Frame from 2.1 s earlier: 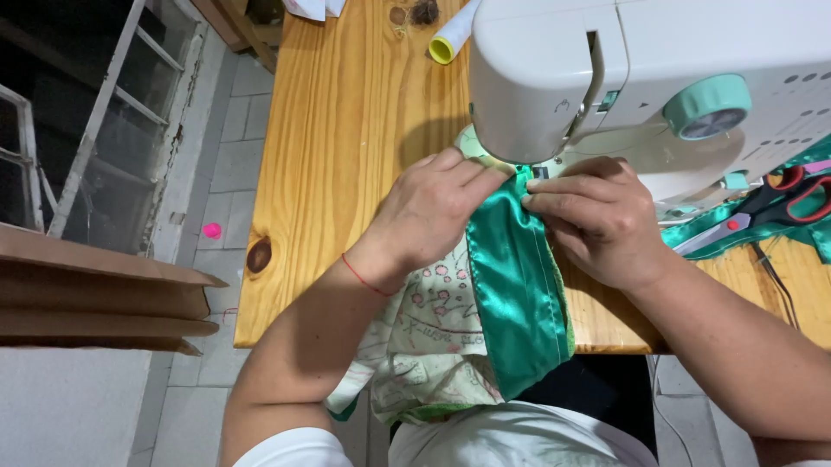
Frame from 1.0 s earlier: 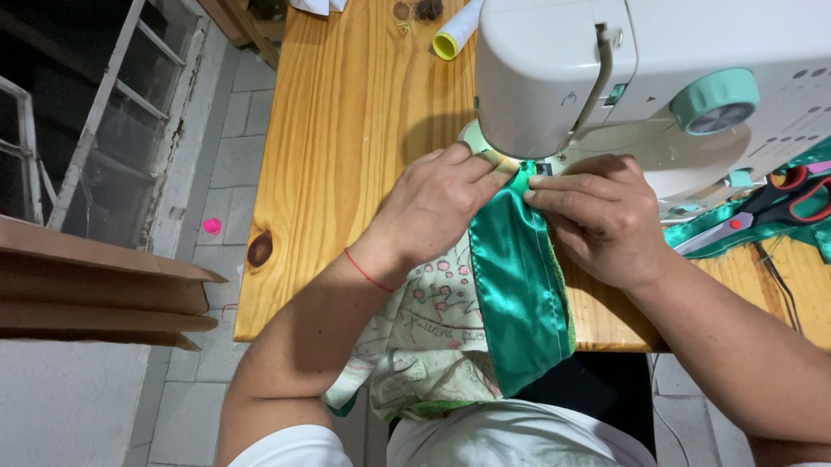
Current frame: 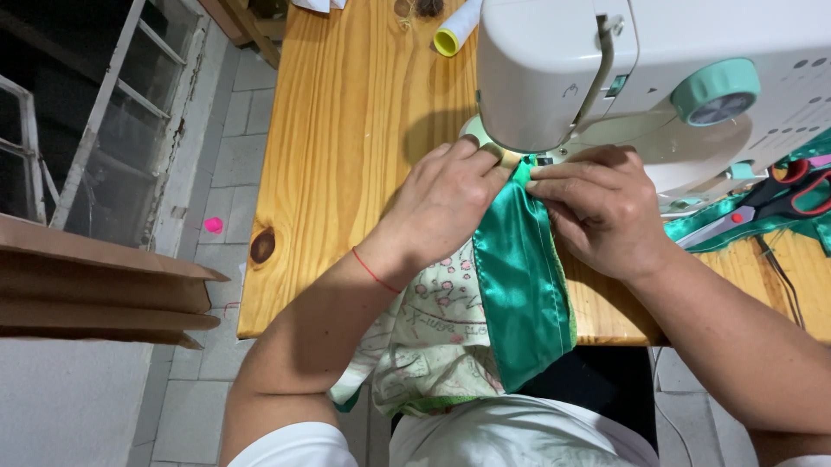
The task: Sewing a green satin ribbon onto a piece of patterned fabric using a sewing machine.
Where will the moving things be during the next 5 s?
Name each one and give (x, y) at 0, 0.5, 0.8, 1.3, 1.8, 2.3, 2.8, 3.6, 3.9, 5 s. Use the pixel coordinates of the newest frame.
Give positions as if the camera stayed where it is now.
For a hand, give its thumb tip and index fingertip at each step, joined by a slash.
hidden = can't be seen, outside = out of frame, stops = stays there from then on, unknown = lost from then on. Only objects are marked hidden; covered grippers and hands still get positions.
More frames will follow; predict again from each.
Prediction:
patterned fabric with green satin ribbon: (475, 292) (484, 290) (486, 290) (487, 289) (488, 289) (489, 287) (490, 290) (479, 295) (504, 349) (504, 349)
left hand: (496, 178)/(498, 187) (494, 175)/(499, 187) (493, 176)/(496, 186) (492, 176)/(494, 186) (493, 176)/(493, 186) (491, 173)/(491, 186) (480, 169)/(491, 173) (432, 149)/(447, 142) (508, 134)/(511, 128) (502, 89)/(520, 63)
right hand: (543, 197)/(531, 193) (542, 194)/(536, 193) (541, 192)/(536, 190) (539, 193)/(535, 189) (540, 191)/(534, 186) (545, 190)/(531, 180) (546, 198)/(529, 189) (549, 199)/(537, 205) (569, 202)/(566, 189) outside

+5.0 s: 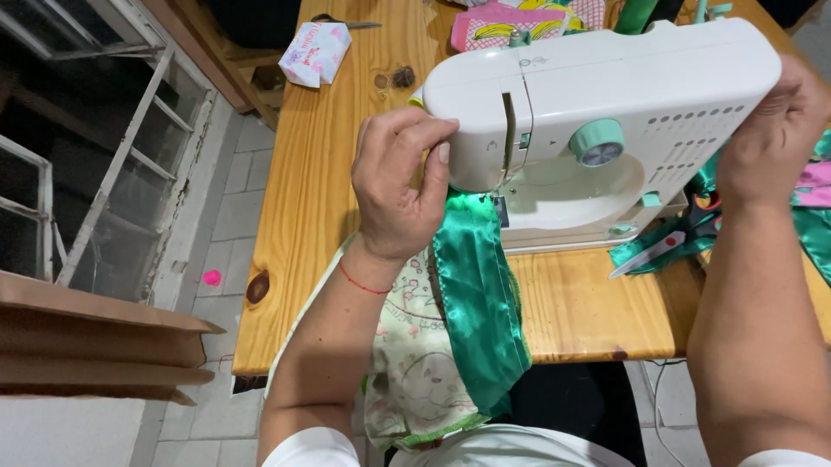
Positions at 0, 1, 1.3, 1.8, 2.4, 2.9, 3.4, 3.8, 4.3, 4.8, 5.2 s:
patterned fabric with green satin ribbon: (434, 318) (434, 318) (434, 318) (434, 318) (434, 318) (434, 318) (434, 318) (434, 318) (434, 318) (404, 310) (410, 311)
left hand: (438, 144)/(450, 126) (460, 147)/(460, 116) (462, 147)/(460, 114) (495, 126)/(496, 92) (463, 106)/(464, 117) (415, 114)/(421, 117) (180, 172)/(184, 183) (16, 252)/(17, 267) (208, 342)/(230, 340) (467, 425)/(458, 438) (485, 421)/(484, 428)
right hand: (779, 80)/(734, 75) (784, 94)/(744, 71) (779, 91)/(738, 64) (779, 106)/(735, 64) (766, 107)/(742, 73) (763, 112)/(767, 65) (756, 117)/(734, 83) (755, 112)/(756, 67) (602, 200)/(591, 190) (477, 261)/(460, 251) (476, 250)/(475, 238)

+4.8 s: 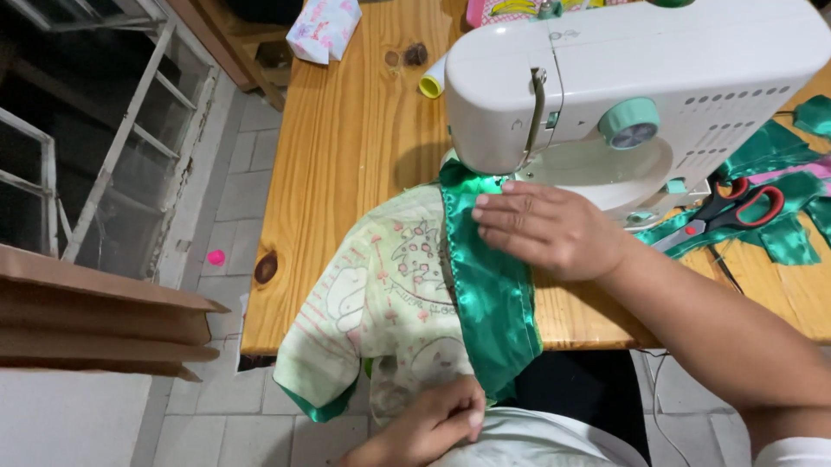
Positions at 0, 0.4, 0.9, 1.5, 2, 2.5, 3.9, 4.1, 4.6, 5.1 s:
patterned fabric with green satin ribbon: (431, 296) (434, 297) (435, 297) (442, 302) (443, 299) (447, 298) (440, 290) (432, 294) (431, 282) (430, 279)
red and black scissors: (713, 217) (713, 217) (713, 217) (713, 217) (713, 217) (713, 217) (751, 242) (705, 274) (651, 294) (647, 315)
left hand: (481, 410)/(472, 423) (501, 408)/(500, 414) (488, 397)/(484, 405) (477, 204)/(482, 198) (502, 182)/(490, 189) (483, 161)/(478, 168) (513, 341)/(528, 335) (509, 339)/(510, 342) (505, 329)/(511, 332) (509, 333)/(512, 335)
right hand: (498, 246)/(480, 235) (496, 234)/(495, 222) (488, 235)/(482, 219) (476, 250)/(471, 242) (479, 254)/(472, 249) (511, 262)/(490, 258) (699, 270)/(688, 251) (709, 259)/(695, 245) (570, 295)/(560, 299) (553, 312)/(551, 304)

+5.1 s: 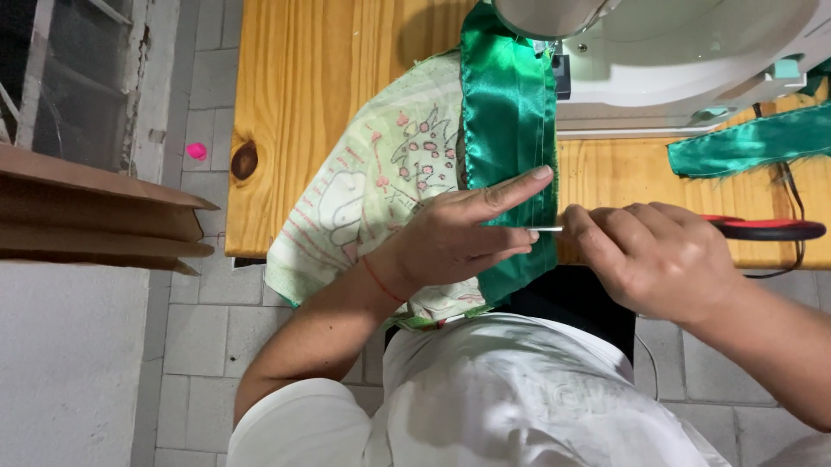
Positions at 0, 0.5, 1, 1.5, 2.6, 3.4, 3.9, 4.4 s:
patterned fabric with green satin ribbon: (436, 175) (437, 176) (436, 179) (432, 185) (460, 205) stops
red and black scissors: (712, 228) (714, 241) (796, 127) stops
left hand: (526, 242)/(529, 244) (529, 243)/(524, 245) (526, 290)/(465, 253) (506, 331)/(487, 308) (557, 102)/(563, 87) (556, 87)/(556, 84) (553, 81)/(559, 78) (540, 66)/(543, 69)
right hand: (578, 219)/(577, 211) (571, 234)/(579, 225) (660, 192)/(678, 151) (538, 157)/(524, 150) (588, 101)/(595, 84) (565, 99)/(574, 72) (572, 84)/(574, 79) (581, 87)/(574, 82)

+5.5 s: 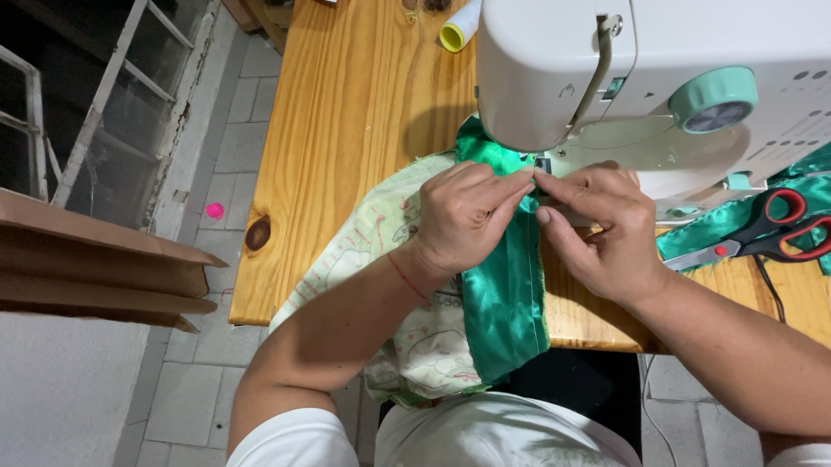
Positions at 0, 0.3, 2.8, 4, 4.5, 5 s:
left hand: (526, 183)/(538, 173) (527, 178)/(532, 168) (523, 178)/(522, 178) (524, 180)/(524, 180) (514, 171)/(516, 168) (516, 172)/(519, 168)
right hand: (539, 207)/(539, 177) (553, 190)/(541, 165) outside/(796, 195) (545, 167)/(536, 180) (546, 187)/(540, 180) (542, 196)/(535, 168)

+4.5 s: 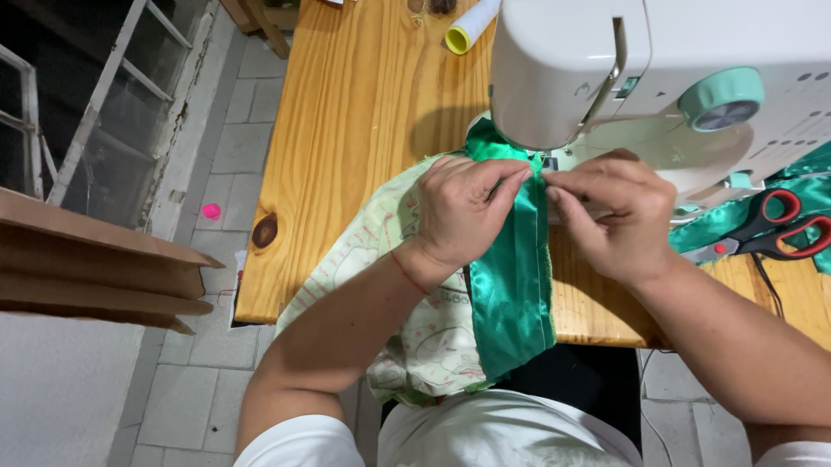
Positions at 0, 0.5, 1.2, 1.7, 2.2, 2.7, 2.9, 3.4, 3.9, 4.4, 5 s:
left hand: (523, 169)/(526, 166) (525, 171)/(528, 167) (527, 173)/(528, 172) (526, 173)/(527, 171) (527, 173)/(533, 171) (536, 165)/(530, 164) (533, 167)/(522, 161) (535, 168)/(522, 167) (534, 170)/(519, 168) (537, 167)/(509, 177) (536, 169)/(511, 177)
right hand: (553, 186)/(548, 179) (550, 195)/(544, 167) (546, 201)/(538, 167) (545, 204)/(538, 169) (542, 203)/(536, 170) (562, 180)/(545, 157) (565, 174)/(549, 154) stops

